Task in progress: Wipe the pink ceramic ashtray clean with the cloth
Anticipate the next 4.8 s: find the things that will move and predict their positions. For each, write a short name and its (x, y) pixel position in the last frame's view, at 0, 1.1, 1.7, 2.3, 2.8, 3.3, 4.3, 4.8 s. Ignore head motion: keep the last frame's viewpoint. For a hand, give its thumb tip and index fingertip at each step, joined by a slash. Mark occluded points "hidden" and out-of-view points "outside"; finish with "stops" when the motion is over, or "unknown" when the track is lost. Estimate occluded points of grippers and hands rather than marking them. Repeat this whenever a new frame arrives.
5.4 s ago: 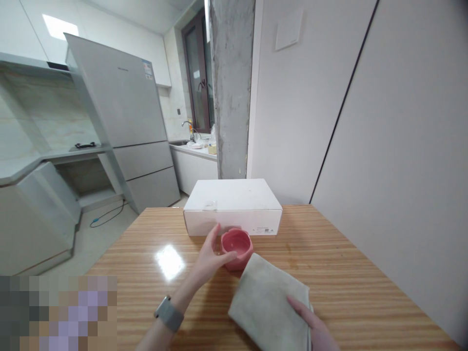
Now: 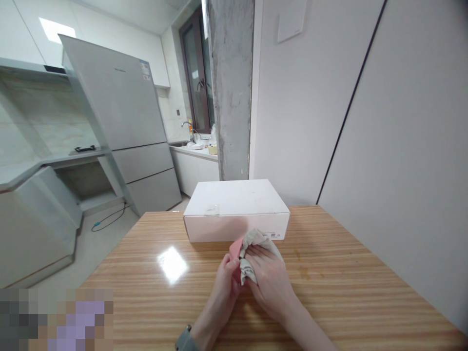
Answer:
pink ceramic ashtray: (241, 259) (243, 274) (242, 274) (243, 264) (239, 272) (238, 278) (240, 271) (238, 277)
light gray cloth: (255, 254) (252, 260) (254, 266) (255, 261) (252, 264) (251, 272) (254, 266) (251, 271)
left hand: (239, 252)/(248, 247) (236, 251)/(248, 248) (234, 248)/(253, 251) (234, 249)/(248, 247) (238, 251)/(248, 247) (233, 250)/(246, 256) (242, 256)/(242, 260) (236, 252)/(245, 256)
right hand: (244, 271)/(235, 262) (242, 279)/(234, 271) (245, 286)/(237, 273) (242, 277)/(235, 261) (240, 283)/(233, 266) (238, 295)/(230, 275) (244, 280)/(233, 267) (242, 292)/(231, 275)

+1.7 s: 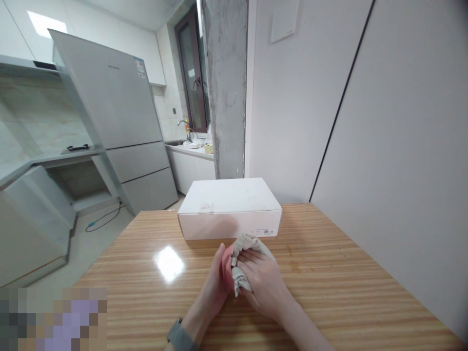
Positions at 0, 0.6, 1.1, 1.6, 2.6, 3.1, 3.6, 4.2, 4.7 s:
pink ceramic ashtray: (234, 268) (235, 259) (232, 267) (230, 273) (233, 265) (230, 272) (231, 263) (234, 262) (233, 268)
left hand: (227, 244)/(245, 247) (227, 245)/(241, 243) (230, 247)/(241, 242) (226, 245)/(239, 251) (235, 252)/(235, 255) (229, 247)/(237, 251) (228, 249)/(238, 248) (231, 249)/(237, 252) (230, 246)/(241, 245)
right hand: (237, 279)/(229, 268) (234, 272)/(228, 257) (233, 277)/(226, 262) (230, 289)/(223, 269) (236, 274)/(226, 262) (234, 285)/(224, 270) (233, 279)/(226, 266) (235, 274)/(226, 261) (232, 281)/(224, 267)

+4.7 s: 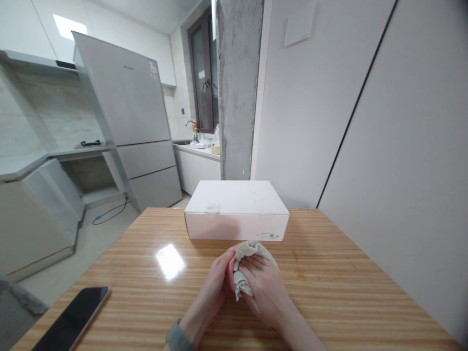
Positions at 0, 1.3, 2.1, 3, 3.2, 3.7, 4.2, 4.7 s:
light gray cloth: (250, 266) (246, 275) (253, 267) (250, 271) (247, 269) (248, 273) (255, 259) (247, 275)
left hand: (236, 249)/(247, 248) (232, 247)/(247, 259) (231, 243)/(251, 249) (233, 246)/(249, 252) (233, 245)/(249, 250) (230, 247)/(245, 254) (234, 249)/(246, 246) (230, 245)/(246, 254)
right hand: (237, 284)/(229, 269) (235, 297)/(228, 286) (240, 285)/(234, 273) (238, 292)/(229, 279) (233, 287)/(227, 277) (234, 294)/(228, 282) (246, 272)/(235, 263) (234, 297)/(227, 281)

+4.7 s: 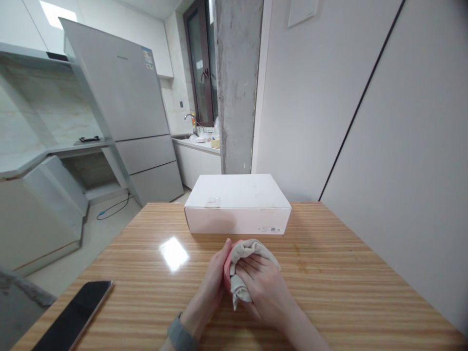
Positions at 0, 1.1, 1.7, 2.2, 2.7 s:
right hand: (235, 290)/(228, 274) (236, 280)/(230, 266) (238, 296)/(229, 283) (245, 284)/(235, 270) (242, 283)/(235, 272)

